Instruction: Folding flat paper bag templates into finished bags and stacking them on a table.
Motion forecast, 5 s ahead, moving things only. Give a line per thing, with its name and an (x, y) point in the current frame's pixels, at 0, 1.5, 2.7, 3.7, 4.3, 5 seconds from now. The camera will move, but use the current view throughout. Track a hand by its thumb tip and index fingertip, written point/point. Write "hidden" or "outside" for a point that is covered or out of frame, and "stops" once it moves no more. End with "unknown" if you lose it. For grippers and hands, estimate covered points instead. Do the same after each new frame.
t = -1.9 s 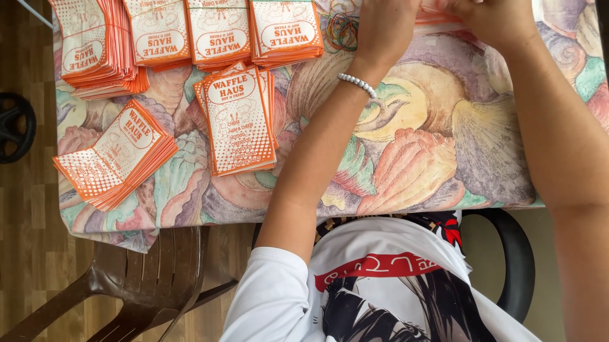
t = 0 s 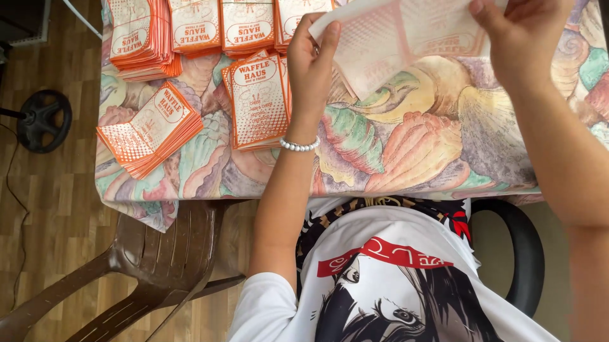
bunch of flat white and orange paper bag templates: (407, 36) (405, 39) (402, 42) (395, 53) (424, 95) (417, 123)
left hand: (337, 25)/(338, 21) (341, 53)/(339, 40) (335, 56)/(334, 42) (329, 57)/(338, 60) (340, 98)/(345, 115) (344, 86)/(352, 92)
right hand: (464, 5)/(485, 4) (448, 37)/(465, 46) (453, 38)/(476, 37) unknown

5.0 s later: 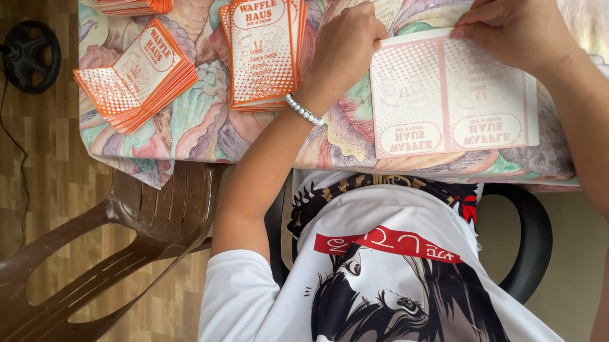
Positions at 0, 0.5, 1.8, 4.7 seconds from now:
bunch of flat white and orange paper bag templates: (451, 93) (449, 96) (442, 106) outside
left hand: (371, 39)/(379, 47) (368, 44)/(375, 53) (367, 51)/(373, 64) outside
right hand: (462, 29)/(458, 25) (457, 32)/(456, 28) (455, 53)/(431, 45) outside

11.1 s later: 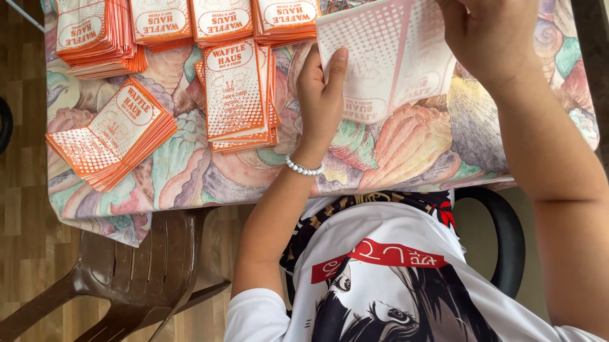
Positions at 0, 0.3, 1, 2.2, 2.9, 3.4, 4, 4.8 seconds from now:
bunch of flat white and orange paper bag templates: (395, 57) (401, 83) (399, 98) (399, 101) stops
left hand: (342, 54)/(345, 47) (348, 70)/(351, 61) (331, 58)/(341, 70) (330, 61)/(336, 72) (324, 68)/(328, 82) (329, 63)/(328, 76) (323, 73)/(321, 82) (347, 84)/(358, 62)

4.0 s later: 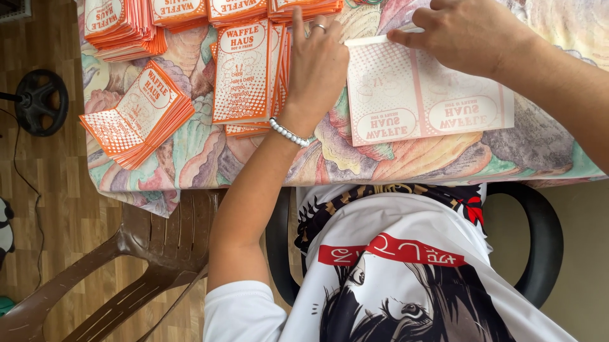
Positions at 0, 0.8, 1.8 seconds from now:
left hand: (342, 53)/(341, 63) (369, 65)/(382, 39) (391, 61)/(413, 30)
right hand: (436, 31)/(394, 34) (450, 27)/(440, 32) (475, 21)/(474, 36)

